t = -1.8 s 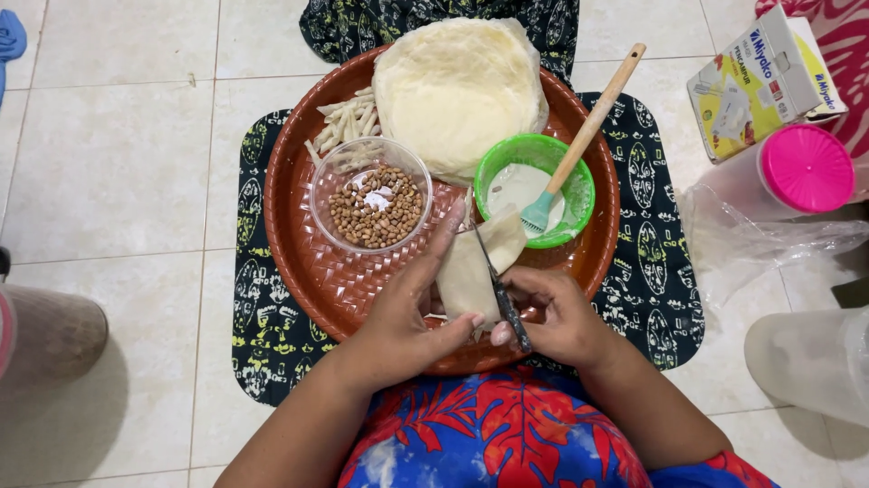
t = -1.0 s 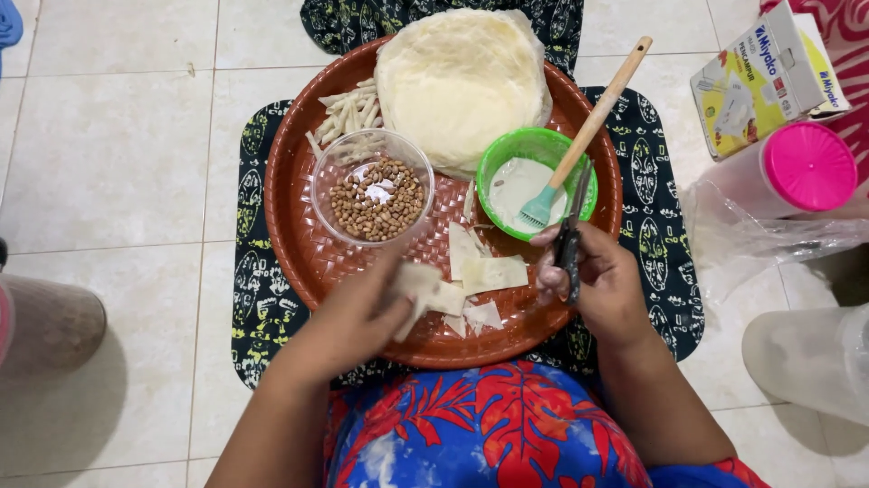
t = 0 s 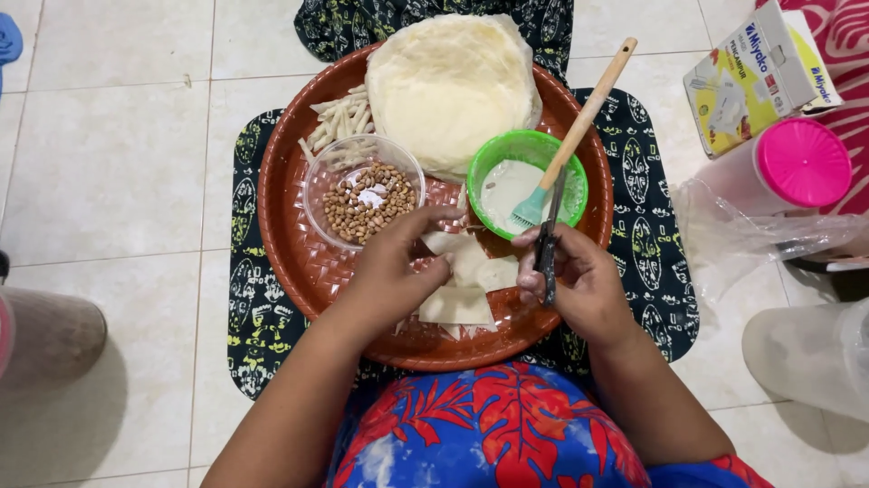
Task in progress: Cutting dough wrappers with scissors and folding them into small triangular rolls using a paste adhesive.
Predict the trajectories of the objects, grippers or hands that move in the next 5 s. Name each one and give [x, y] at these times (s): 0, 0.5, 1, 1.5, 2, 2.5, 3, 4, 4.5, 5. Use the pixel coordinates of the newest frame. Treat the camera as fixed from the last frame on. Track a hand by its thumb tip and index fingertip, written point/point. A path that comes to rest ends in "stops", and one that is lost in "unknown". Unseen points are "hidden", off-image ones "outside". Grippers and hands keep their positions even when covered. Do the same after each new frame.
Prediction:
black-handled scissors: [549, 237] [533, 248] [535, 249] [500, 308] [498, 307] [495, 305] [496, 308] [534, 284] [530, 265] [534, 250]
tapered dough wrapper scrap: [454, 249] [476, 259] [463, 257] [432, 256] [439, 276] [440, 279] [440, 279] [418, 282] [369, 270] [369, 270]
left hand: [446, 266]/[455, 216] [467, 272]/[441, 190] [448, 252]/[435, 219] [434, 266]/[438, 234] [440, 285]/[457, 244] [438, 286]/[455, 243] [436, 291]/[454, 243] [402, 274]/[431, 228] [435, 303]/[446, 279] [433, 313]/[443, 278]
right hand: [516, 279]/[519, 240] [490, 283]/[503, 242] [484, 283]/[502, 234] [502, 357]/[495, 321] [499, 361]/[499, 323] [496, 352]/[500, 324] [501, 357]/[500, 326] [528, 323]/[529, 296] [523, 304]/[520, 276] [520, 291]/[520, 263]

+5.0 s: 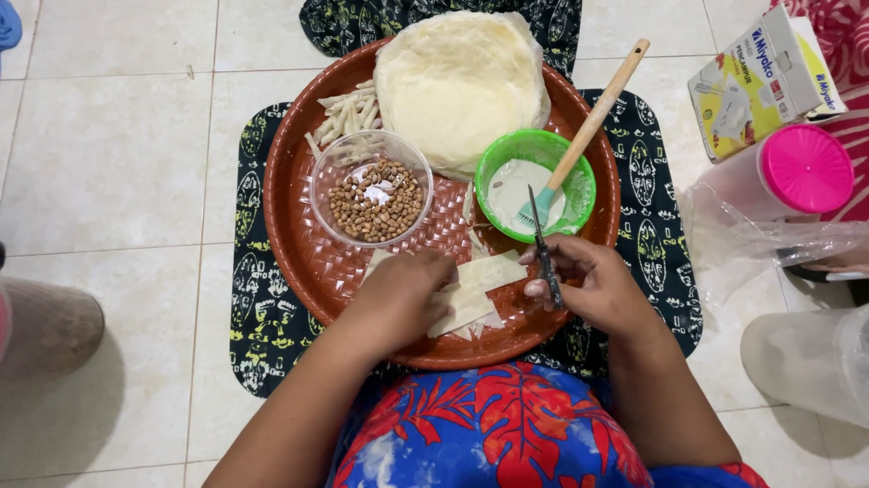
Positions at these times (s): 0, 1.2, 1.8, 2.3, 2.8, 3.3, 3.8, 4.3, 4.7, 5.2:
black-handled scissors: [542, 249] [552, 234] [570, 206] [554, 218] [577, 186] [664, 110] [619, 128] [545, 176] [501, 193] [562, 137]
folded dough wrapper strip: [462, 308] [480, 272] [477, 282] [481, 277] [486, 235] [515, 231] [511, 198] [484, 186] [467, 178] [480, 177]
left hand: [440, 311]/[449, 277] [461, 270]/[460, 243] [461, 269]/[468, 251] [464, 268]/[481, 235] [472, 283]/[477, 271] [447, 335]/[469, 307] [473, 241]/[506, 197] [463, 178]/[480, 151] [461, 178]/[462, 152] [461, 193]/[463, 158]
right hand: [528, 291]/[527, 262] [511, 239]/[532, 208] [519, 239]/[536, 206] [511, 261]/[524, 223] [515, 231]/[535, 188] [570, 176]/[608, 116] [556, 163]/[594, 115] [503, 174]/[527, 133] [490, 190]/[486, 155] [498, 176]/[518, 117]

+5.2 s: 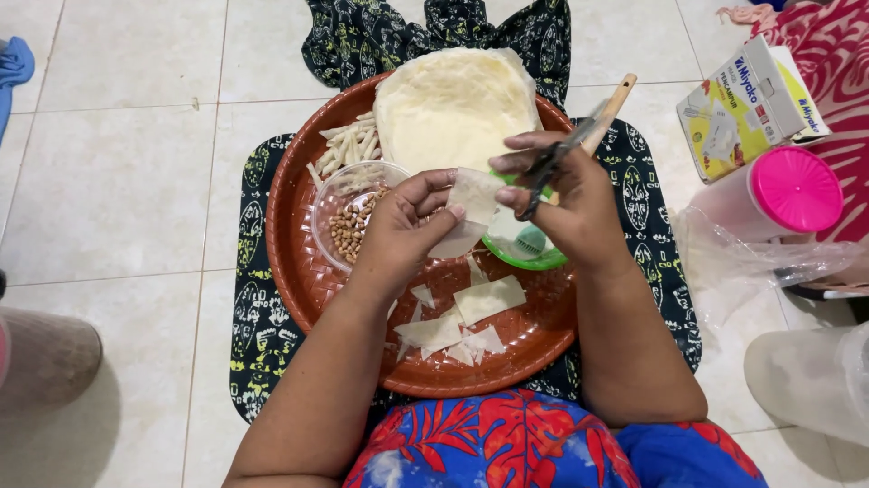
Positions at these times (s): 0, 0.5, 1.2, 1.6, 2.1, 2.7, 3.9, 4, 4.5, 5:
black-handled scissors: [551, 160] [552, 154] [547, 216] [539, 308] [525, 323] [523, 323] [515, 319] [515, 318] [516, 267] [546, 238]
folded dough wrapper strip: [474, 201] [493, 215] [472, 259] [456, 263] [470, 283] [470, 288] [479, 298] [475, 299] [463, 310] [475, 288]
left hand: [456, 214]/[458, 179] [456, 227]/[482, 211] [456, 284]/[475, 253] [450, 288]/[458, 233] [462, 307]/[483, 252] [460, 313]/[484, 261] [466, 326]/[495, 268] [462, 325]/[491, 265] [446, 327]/[484, 227] [456, 317]/[480, 289]
right hand: [491, 197]/[509, 142] [503, 206]/[512, 160] [500, 257]/[509, 200] [528, 352]/[513, 294] [529, 379]/[537, 342] [532, 380]/[537, 341] [524, 369]/[532, 337] [529, 372]/[540, 340] [499, 324]/[491, 271] [511, 283]/[523, 235]

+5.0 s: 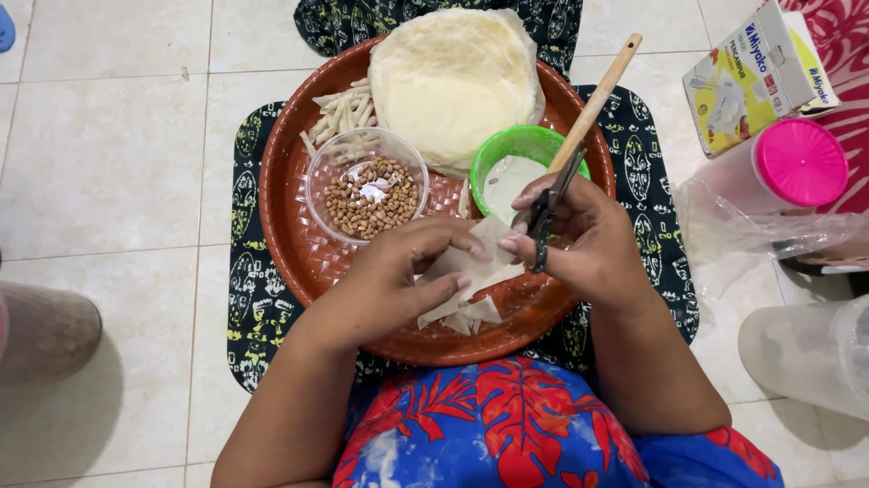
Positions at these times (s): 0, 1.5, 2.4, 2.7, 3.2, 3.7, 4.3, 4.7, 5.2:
black-handled scissors: [549, 206] [514, 285] [532, 278] [517, 233] [541, 198] [540, 295] [509, 285] [505, 285] [501, 282]
folded dough wrapper strip: [475, 258] [474, 258] [437, 271] [462, 270] [476, 259] [446, 229] [454, 247] [459, 256] [461, 259]
left hand: [456, 286]/[480, 257] [460, 292]/[490, 238] [433, 278]/[458, 224] [455, 279]/[481, 190] [451, 289]/[463, 256] [441, 265]/[454, 207] [446, 276]/[462, 218] [445, 293]/[474, 230] [447, 297]/[477, 230]
right hand: [512, 253]/[525, 203] [535, 341]/[518, 301] [546, 329]/[543, 301] [498, 275]/[493, 229] [508, 243]/[514, 205] [536, 339]/[526, 300] [523, 335]/[523, 300] [526, 337]/[508, 305] [526, 329]/[503, 298]

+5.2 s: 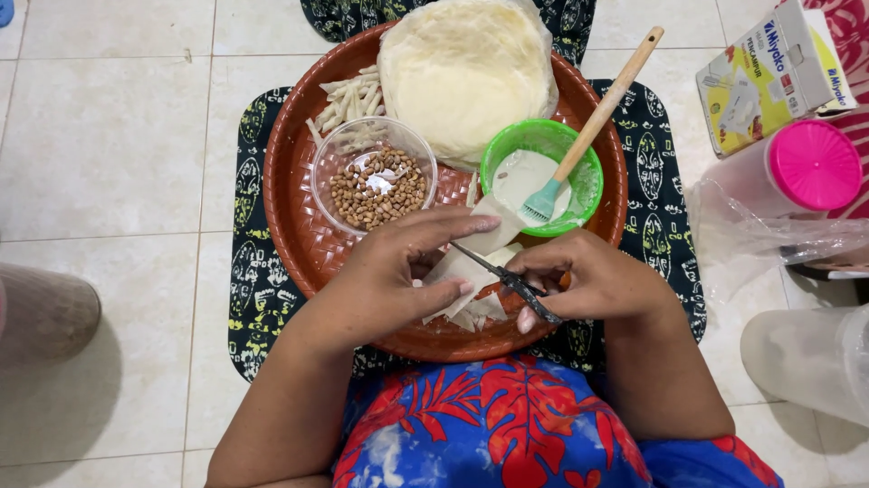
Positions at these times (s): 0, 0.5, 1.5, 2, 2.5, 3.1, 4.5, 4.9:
black-handled scissors: [509, 279] [589, 231] [592, 229] [541, 223] [511, 247] [532, 271] [517, 292] [516, 291]
folded dough wrapper strip: [470, 255] [449, 291] hidden hidden hidden hidden hidden hidden
folded dough wrapper piece: [494, 266] [494, 266] [485, 252] [479, 236] [451, 238] [443, 213] [476, 263] [470, 263]
left hand: [455, 293]/[489, 227] [449, 253]/[466, 217] [454, 260]/[460, 244] [448, 237]/[450, 225] [402, 202]/[375, 182] [433, 245]/[434, 182] [461, 296]/[492, 246] [458, 295]/[491, 238]
right hand: [533, 328]/[511, 296] [584, 275]/[572, 241] [577, 271]/[573, 242] [500, 266]/[513, 226] [474, 286]/[489, 241] [523, 324]/[509, 278] [538, 348]/[531, 312] [540, 341]/[520, 308]

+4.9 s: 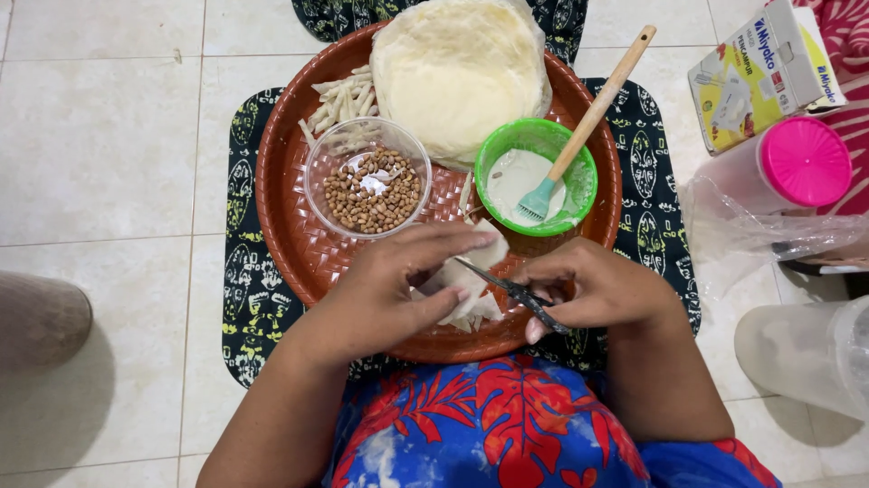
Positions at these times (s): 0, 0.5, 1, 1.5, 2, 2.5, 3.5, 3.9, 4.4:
black-handled scissors: [515, 291] [513, 241] [563, 211] [538, 300] [525, 295] [519, 293] [544, 237] [557, 200] [561, 227]
folded dough wrapper piece: [468, 266] [471, 285] [478, 270] [457, 247] [465, 252] [471, 261] [456, 267] [470, 262] [462, 240]
left hand: [456, 297]/[488, 239] [462, 301]/[493, 216] [462, 301]/[491, 264] [444, 288]/[463, 219] [449, 293]/[481, 228] [459, 300]/[492, 236] [453, 290]/[474, 214] [460, 277]/[460, 197] [453, 270]/[473, 215]
right hand: [540, 341]/[519, 308] [500, 295]/[489, 240] [525, 260]/[533, 216] [548, 352]/[544, 310] [546, 350]/[535, 313] [544, 351]/[529, 312] [524, 282]/[519, 246] [515, 242]/[527, 205] [531, 266]/[532, 230]

